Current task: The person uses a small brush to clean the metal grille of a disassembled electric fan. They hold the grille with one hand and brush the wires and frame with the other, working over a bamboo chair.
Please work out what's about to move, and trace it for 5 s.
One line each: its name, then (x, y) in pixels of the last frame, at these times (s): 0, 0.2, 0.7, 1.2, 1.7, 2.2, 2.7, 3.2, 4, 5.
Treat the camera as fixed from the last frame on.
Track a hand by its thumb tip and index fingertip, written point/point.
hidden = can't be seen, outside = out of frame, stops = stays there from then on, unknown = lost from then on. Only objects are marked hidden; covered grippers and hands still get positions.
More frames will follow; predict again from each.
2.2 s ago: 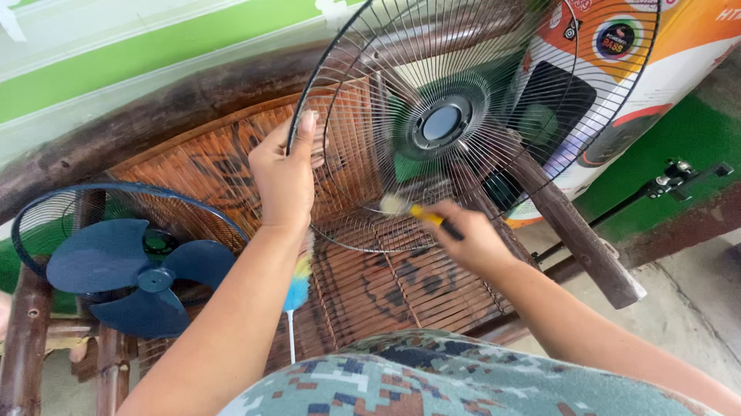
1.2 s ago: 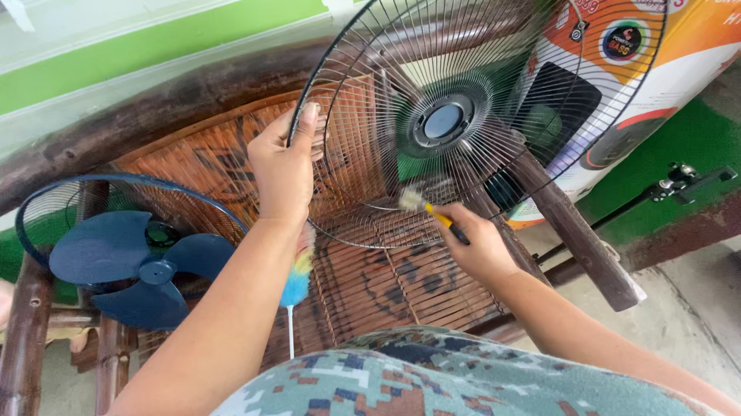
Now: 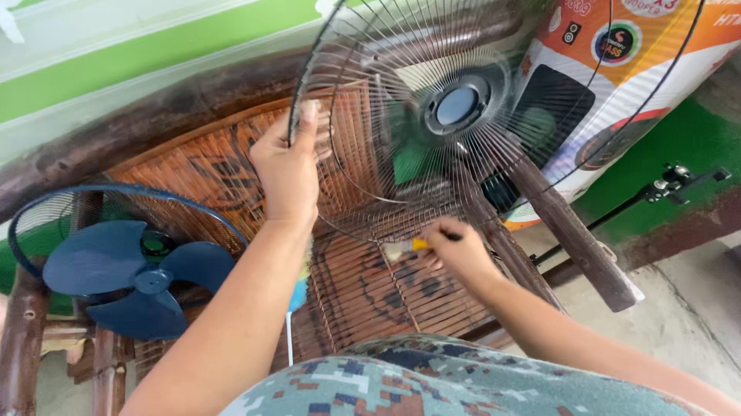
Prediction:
black wire fan grille: (468, 99) (464, 95) (465, 100) (469, 107) (467, 113) (458, 113) (449, 129) (430, 137) (416, 174) (405, 199)
small yellow-handled paintbrush: (420, 244) (387, 206) (386, 231) (383, 232) (426, 235) (452, 229) (437, 238) (443, 242) (466, 130) (439, 139)
left hand: (311, 110)/(319, 109) (310, 109)/(318, 109) (311, 113)/(320, 113) (317, 120)/(322, 117) (318, 119)/(320, 108) (309, 119)/(312, 110) (313, 122)/(313, 111) (299, 130)/(298, 123) (314, 151)/(307, 149) (322, 157)/(319, 139)
right hand: (419, 236)/(412, 241) (407, 202)/(398, 211) (402, 220)/(397, 224) (393, 220)/(389, 226) (426, 231)/(425, 233) (461, 231)/(461, 226) (444, 246)/(440, 240) (438, 252)/(432, 244) (458, 144)/(454, 134) (442, 155)/(441, 135)

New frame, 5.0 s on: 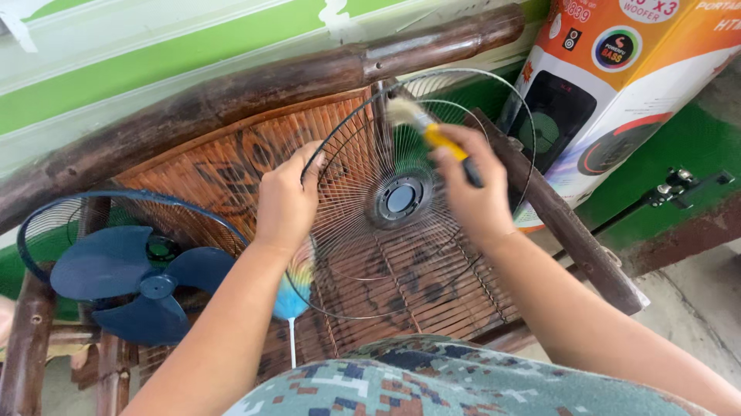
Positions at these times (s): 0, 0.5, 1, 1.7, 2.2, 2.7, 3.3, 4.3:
black wire fan grille: (405, 195) (404, 196) (409, 188) (397, 215) (397, 216) (395, 206) (397, 216) (389, 219)
small yellow-handled paintbrush: (438, 138) (492, 141) (430, 178) (426, 204) (415, 201) (411, 237) (403, 248) (391, 250)
left hand: (325, 155)/(322, 138) (328, 157)/(323, 130) (323, 147)/(323, 119) (368, 190)/(372, 166) (371, 188)/(372, 168) (367, 181)/(371, 159) (353, 194)/(366, 169) (349, 202)/(362, 182)
right hand: (440, 152)/(439, 133) (494, 149)/(495, 139) (433, 182)/(431, 167) (425, 212)/(424, 198) (426, 199)/(414, 197) (429, 230)/(418, 232) (413, 239)/(406, 242) (402, 243)/(395, 247)

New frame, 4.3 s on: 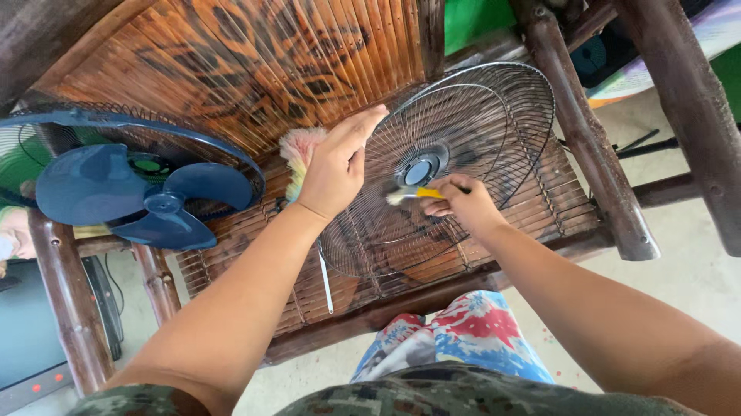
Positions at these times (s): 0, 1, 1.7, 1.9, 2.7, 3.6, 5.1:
black wire fan grille: (424, 171) (433, 178) (429, 191) (425, 194) (421, 197) (421, 196) (438, 188)
small yellow-handled paintbrush: (426, 193) (424, 184) (437, 194) (411, 172) (442, 153) (451, 143) (465, 139)
left hand: (364, 142)/(383, 112) (401, 131)/(398, 118) (396, 136)/(394, 123) (393, 138)/(391, 126) (403, 149)/(394, 140) (395, 146)/(382, 113) (415, 142)/(423, 116)
right hand: (442, 185)/(432, 188) (437, 191)/(427, 182) (446, 194)/(436, 187) (440, 193)/(423, 185) (468, 163)/(451, 159) (477, 158)/(459, 152) (497, 146)/(484, 142)

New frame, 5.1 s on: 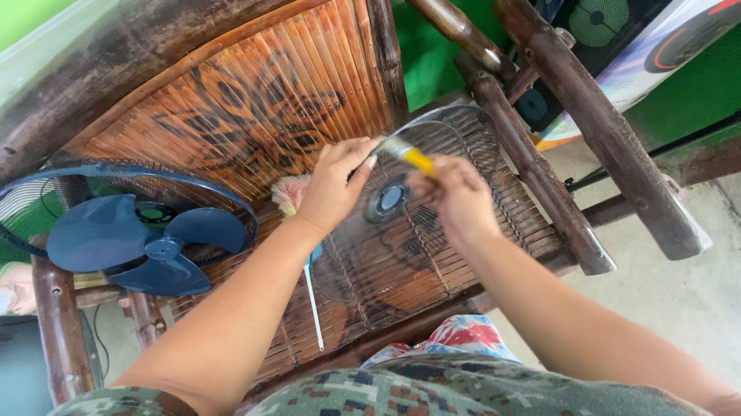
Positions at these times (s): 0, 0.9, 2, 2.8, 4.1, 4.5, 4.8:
small yellow-handled paintbrush: (416, 158) (466, 149) (431, 166) (447, 166) (436, 182) (422, 193) (412, 218)
left hand: (372, 164)/(376, 142) (376, 167)/(363, 161) (361, 171)/(369, 137) (369, 173)/(378, 138) (372, 172)/(382, 141) (373, 170)/(384, 137) (380, 173)/(392, 138)
right hand: (442, 162)/(432, 160) (486, 152)/(477, 152) (461, 161)/(450, 161) (458, 172)/(457, 166) (443, 189)/(440, 179) (430, 200)/(425, 193) (415, 224)/(415, 218)

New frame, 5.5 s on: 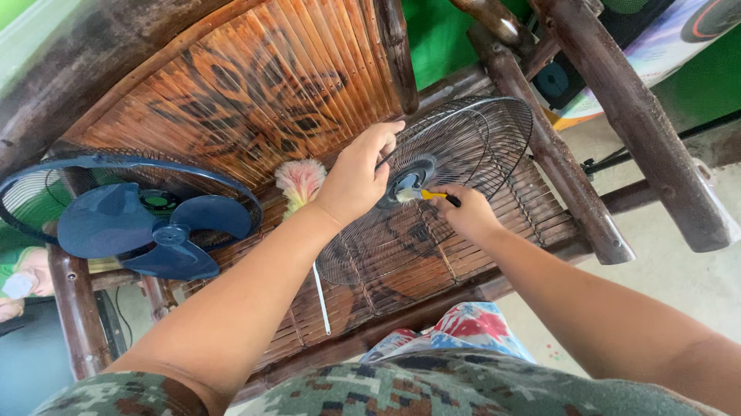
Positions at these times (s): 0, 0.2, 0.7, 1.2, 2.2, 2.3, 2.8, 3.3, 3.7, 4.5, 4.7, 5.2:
black wire fan grille: (415, 183) (415, 182) (411, 182) (415, 182) (420, 190) (421, 184) (415, 99) (392, 72) (399, 71) (402, 59) (414, 60) (416, 53)
small yellow-handled paintbrush: (427, 195) (422, 194) (422, 211) (408, 199) (430, 206) (433, 203) (439, 147) (391, 147) (387, 145) (404, 86) (413, 89) (502, 43)
left hand: (386, 168)/(400, 126) (386, 169)/(400, 127) (383, 166)/(397, 126) (384, 169)/(401, 128) (384, 165)/(399, 123) (377, 154)/(393, 111) (301, 98)/(282, 48) (238, 91)/(225, 49) (240, 88)/(229, 51) (241, 98)/(222, 52) (251, 103)/(234, 52) (240, 98)/(223, 46)
right hand: (436, 203)/(433, 194) (431, 200)/(425, 191) (427, 213)/(424, 206) (418, 202)/(409, 197) (449, 201)/(436, 199) (449, 198)/(439, 197) (447, 158)/(445, 146) (401, 159)/(402, 140) (397, 159)/(395, 145) (403, 125)/(397, 111) (437, 106)/(429, 93) (509, 67)/(508, 61)

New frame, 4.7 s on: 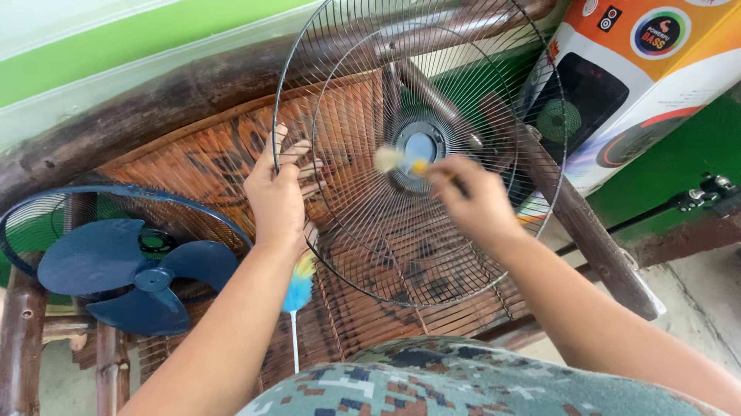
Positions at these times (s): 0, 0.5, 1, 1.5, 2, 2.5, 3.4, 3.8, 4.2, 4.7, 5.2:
black wire fan grille: (419, 148) (421, 144) (413, 133) (406, 107) (429, 114) (427, 101) (459, 102) (469, 103) (459, 104) (453, 115) (464, 114)
small yellow-handled paintbrush: (419, 168) (481, 144) (437, 211) (419, 217) (383, 192) (402, 203) (365, 136) (376, 90) (369, 112) (358, 174) (359, 130)
left hand: (292, 165)/(285, 128) (286, 160)/(278, 123) (285, 149)/(276, 110) (275, 131)/(260, 89) (288, 135)/(279, 88) (269, 132)/(256, 80) (257, 128)/(247, 73) (264, 134)/(257, 81) (258, 136)/(249, 83) (261, 141)/(252, 87) (281, 135)/(272, 85)
right hand: (436, 181)/(431, 171) (485, 160)/(485, 156) (440, 222)/(436, 217) (430, 222)/(426, 221) (399, 187)/(392, 192) (416, 203)/(407, 198) (382, 157)/(378, 137) (392, 127)/(388, 105) (391, 131)/(387, 116) (378, 182)/(370, 168) (378, 151)/(383, 143)

